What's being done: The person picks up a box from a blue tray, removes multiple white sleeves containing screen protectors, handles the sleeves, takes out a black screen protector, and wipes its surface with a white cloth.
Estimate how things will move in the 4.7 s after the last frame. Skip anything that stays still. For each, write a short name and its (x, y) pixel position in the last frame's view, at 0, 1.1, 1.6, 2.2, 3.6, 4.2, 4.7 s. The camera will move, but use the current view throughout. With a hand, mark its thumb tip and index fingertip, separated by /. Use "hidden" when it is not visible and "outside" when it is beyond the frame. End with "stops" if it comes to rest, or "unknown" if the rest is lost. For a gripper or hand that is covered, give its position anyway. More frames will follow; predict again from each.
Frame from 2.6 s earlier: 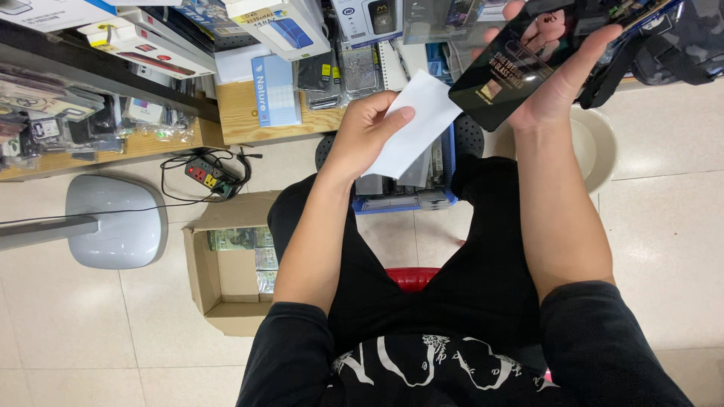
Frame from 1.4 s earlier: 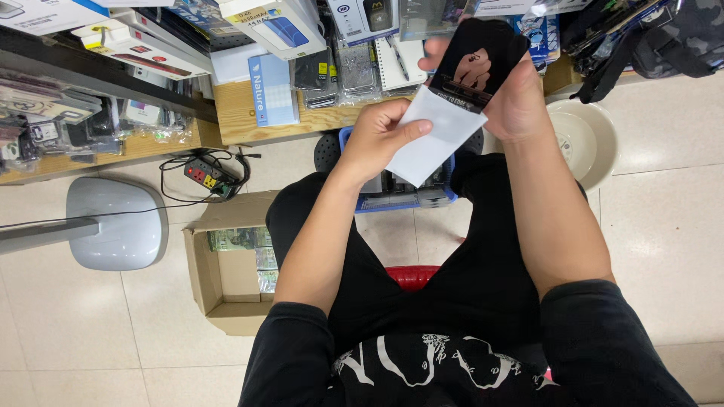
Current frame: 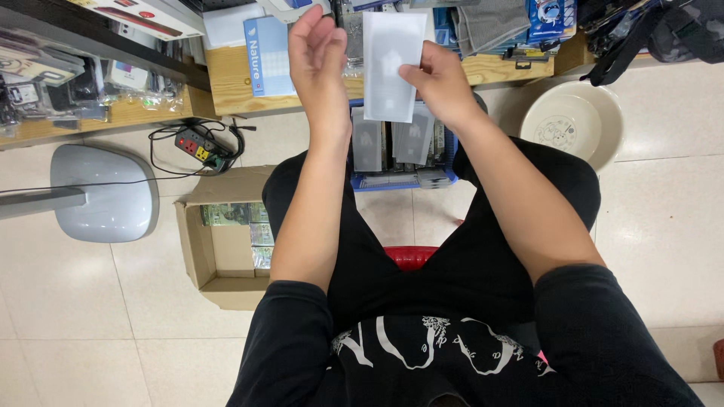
white paper sleeve: (393, 66) (414, 125) (409, 139) stops
white paper sleeve: hidden hidden (428, 137) (373, 68) (376, 49) (375, 57) (356, 64)
left hand: (339, 37)/(322, 13) (341, 37)/(347, 26) (347, 37)/(353, 24) (326, 30)/(317, 10) (363, 34)/(366, 43) (384, 26)/(392, 25) (348, 38)/(365, 14)
right hand: (402, 71)/(395, 58) (393, 139)/(406, 136) (417, 144)/(432, 143) (375, 78)/(371, 66) (392, 95)/(383, 90) (386, 112)/(386, 112) (560, 152)/(495, 214)

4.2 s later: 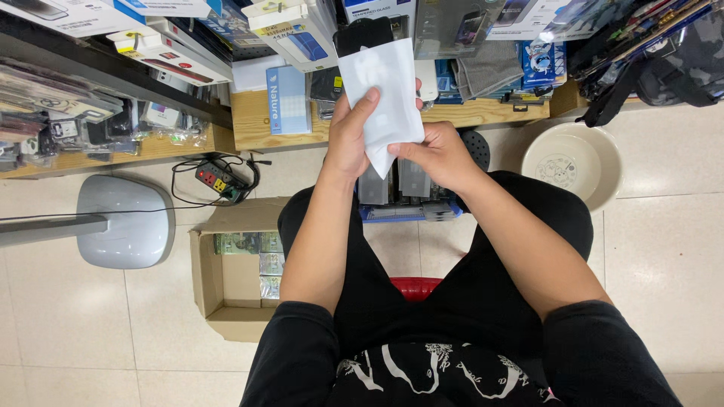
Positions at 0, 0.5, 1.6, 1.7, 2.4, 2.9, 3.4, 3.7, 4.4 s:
white paper sleeve: (384, 102) (366, 108) (381, 115) (382, 113) (438, 175) (429, 184) (409, 198) (387, 184) (392, 187)
black screen protector: (365, 36) (345, 34) (368, 43) (371, 40) (465, 94) (465, 106) (415, 137) (384, 121) (391, 131)
left hand: (391, 78)/(398, 77) (360, 86)/(375, 67) (374, 97)/(392, 78) (376, 100)/(394, 79) (434, 158)/(460, 146) (420, 121)/(478, 126) (391, 107)/(440, 96) (353, 99)/(385, 54) (365, 100)/(398, 68)
right hand: (393, 149)/(393, 148) (538, 182)/(488, 237) outside (721, 396)/(662, 380) (513, 86)/(457, 46) (526, 58)/(479, 29) (469, 64)/(426, 65) (481, 61)/(452, 79) (442, 107)/(437, 69)

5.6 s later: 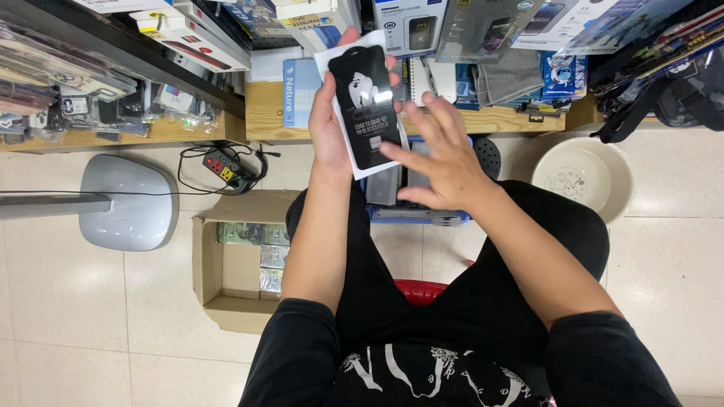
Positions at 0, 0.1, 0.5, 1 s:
white paper sleeve: (364, 113) (381, 118) (401, 140) (356, 109)
black screen protector: (366, 106) (384, 116) (416, 129) (359, 102)
left hand: (332, 75)/(356, 38) (355, 82)/(383, 43) (398, 93)/(427, 57) (319, 73)/(338, 32)
right hand: (398, 196)/(382, 147) (413, 174)/(406, 117) (418, 165)/(419, 103) (381, 210)/(361, 164)

